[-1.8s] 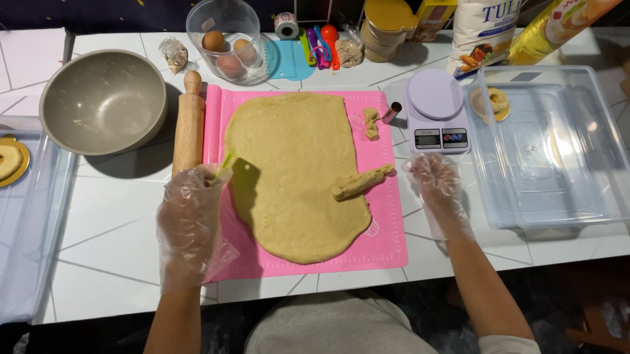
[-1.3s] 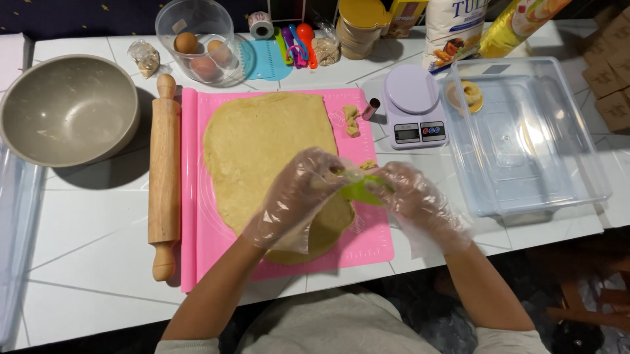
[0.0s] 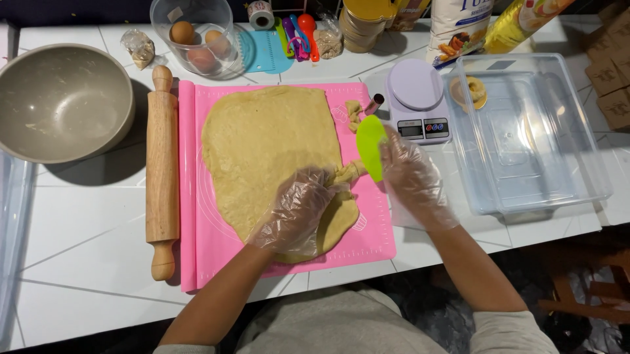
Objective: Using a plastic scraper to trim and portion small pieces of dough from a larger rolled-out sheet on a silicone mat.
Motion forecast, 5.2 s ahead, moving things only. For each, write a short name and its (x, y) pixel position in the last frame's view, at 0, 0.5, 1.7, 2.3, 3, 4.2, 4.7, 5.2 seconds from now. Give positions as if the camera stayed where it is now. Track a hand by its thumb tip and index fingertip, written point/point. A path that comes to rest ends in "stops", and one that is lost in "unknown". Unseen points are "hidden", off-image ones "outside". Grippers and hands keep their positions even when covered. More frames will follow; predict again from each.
green plastic scraper: (371, 147) (355, 146) (343, 112) (279, 160) (289, 156) stops
thick dough strip: (341, 176) (334, 178) (296, 143) (197, 136) (325, 156) (419, 85) stops
left hand: (331, 188)/(323, 190) (334, 179)/(329, 185) (273, 147)/(282, 147) (185, 134)/(204, 135) (264, 143)/(280, 149) (216, 139)/(234, 136) (214, 143)/(232, 135) (220, 142)/(237, 127)
right hand: (389, 146)/(382, 131) (364, 157)/(362, 132) (353, 109)/(355, 112) (287, 150)/(285, 150) (333, 144)/(336, 138) (485, 78)/(485, 73) (431, 102)/(428, 99) (287, 187)/(308, 143)

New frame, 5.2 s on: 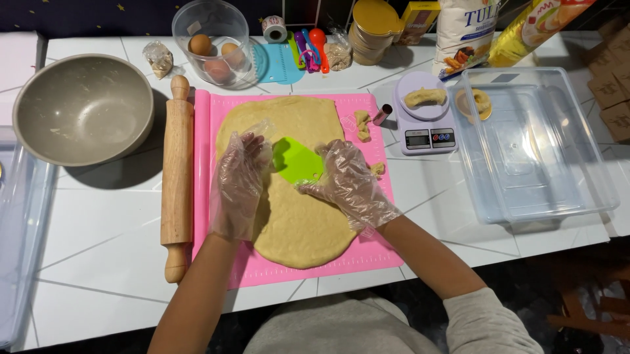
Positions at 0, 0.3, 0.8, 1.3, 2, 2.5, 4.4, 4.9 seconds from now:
green plastic scraper: (297, 162) (296, 164) (460, 145) (462, 182) (450, 174) (417, 157) (366, 115) (393, 191)
thick dough strip: (425, 97) (425, 97) (425, 97) (434, 96) (410, 105) (360, 149) (351, 146) (349, 128)
left hand: (236, 147)/(252, 133) (241, 142)/(252, 133) (367, 121)/(359, 128) (418, 101)/(410, 92) (407, 105)/(401, 112) (357, 153)/(351, 156) (354, 150)/(340, 156) (337, 128)/(328, 124)
right hand: (298, 191)/(318, 149) (305, 170)/(318, 166) (476, 147)/(481, 129) (479, 188)/(482, 171) (464, 181)/(464, 164) (425, 156)/(433, 127) (377, 121)/(379, 90) (408, 191)/(402, 183)

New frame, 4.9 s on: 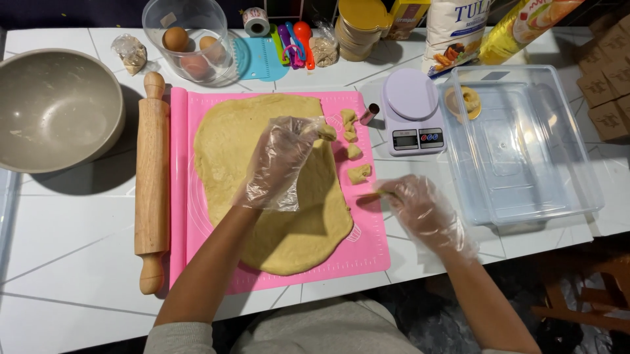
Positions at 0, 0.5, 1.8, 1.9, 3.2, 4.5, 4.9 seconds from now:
green plastic scraper: (372, 196) (346, 151) (369, 194) stops
thick dough strip: (323, 132) (309, 117) (391, 124) (405, 109) (423, 96) stops
small dough offcut: (359, 174) (347, 144) (352, 149) stops
small dough lump: (353, 151) (350, 134) stops
left hand: (311, 132)/(301, 128) (315, 112)/(306, 119) (332, 123)/(331, 116) (315, 109)/(320, 108) (255, 96)/(251, 112) (329, 144)/(326, 149) (330, 141)/(318, 162)
right hand: (388, 194)/(382, 186) (362, 152)/(363, 145) (402, 123)/(402, 111) (418, 107)/(420, 97) (430, 129)/(419, 143) (356, 146)/(358, 143) (361, 144)/(361, 136)

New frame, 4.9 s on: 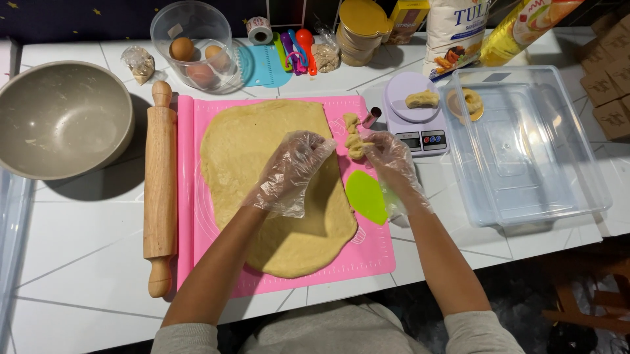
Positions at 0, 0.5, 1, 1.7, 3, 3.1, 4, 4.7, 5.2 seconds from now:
small dough offcut: (357, 150) (354, 149) (342, 155) (350, 150) (339, 162) (342, 162) (343, 162) (333, 159) (333, 159)
left hand: (332, 145)/(320, 166) (346, 152)/(337, 163) (333, 147)/(328, 146) (336, 148)/(333, 150) (336, 159)/(325, 163) (335, 160)/(325, 162) (338, 153)/(327, 164) (378, 225)/(360, 205) (361, 229)/(353, 191)
right hand: (363, 147)/(362, 140) (352, 155)/(352, 142) (346, 162)/(346, 149) (365, 149)/(360, 142) (409, 201)/(400, 194) (416, 204)/(402, 202) (400, 195)/(389, 195) (376, 223)/(404, 196) (364, 220)/(390, 187)

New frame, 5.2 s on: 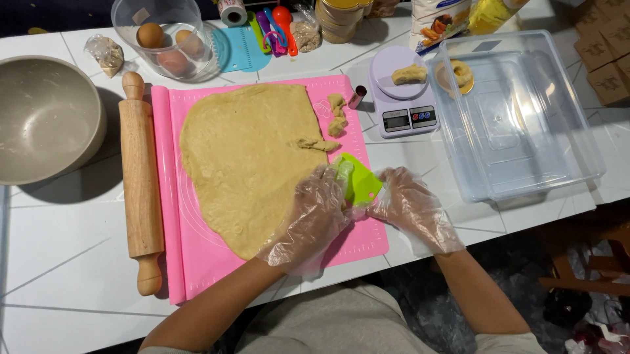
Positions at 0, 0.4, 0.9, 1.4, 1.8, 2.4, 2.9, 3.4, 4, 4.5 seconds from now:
green plastic scraper: (357, 180) (356, 181) (358, 184) (362, 179) (359, 172) (357, 169) (357, 166) (358, 165) (404, 163) (410, 161)
small dough offcut: (319, 145) (319, 145) (319, 145) (319, 145) (319, 145) (319, 145) (319, 145) (319, 145) (325, 145) (364, 146)
left hand: (354, 215)/(345, 177) (365, 222)/(344, 178) (370, 217)/(344, 177) (363, 197)/(338, 161) (360, 200)/(338, 167) (365, 209)/(340, 173) (366, 200)/(342, 167) (368, 195)/(343, 172) (307, 156)/(299, 140) (326, 141)/(328, 124)
right hand: (357, 206)/(382, 170) (358, 205)/(371, 186) (412, 160)/(390, 174) (428, 162)/(397, 172) (422, 162)/(408, 161) (412, 159)/(396, 167) (417, 165)/(408, 175) (392, 166)/(384, 159) (420, 161)/(419, 149) (419, 177)/(420, 153)

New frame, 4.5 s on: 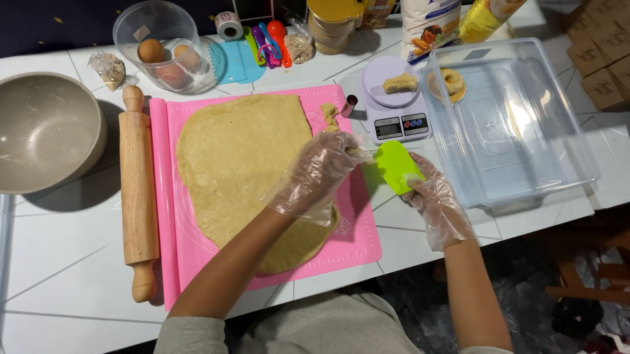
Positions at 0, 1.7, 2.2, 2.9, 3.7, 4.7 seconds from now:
green plastic scraper: (399, 167) (345, 153) (329, 145) (369, 156) (348, 167) (362, 202)
small dough offcut: (354, 152) (324, 161) (319, 157) (317, 151) (325, 131) (323, 130)
left hand: (318, 148)/(319, 132) (316, 165)/(314, 166) (326, 160)/(320, 161) (317, 146)/(307, 156) (319, 127)/(316, 134) (249, 148)/(261, 151)
right hand: (408, 182)/(409, 159) (360, 167)/(354, 148) (344, 172)/(346, 148) (375, 166)/(371, 153) (357, 177)/(362, 160) (358, 170)/(359, 162)

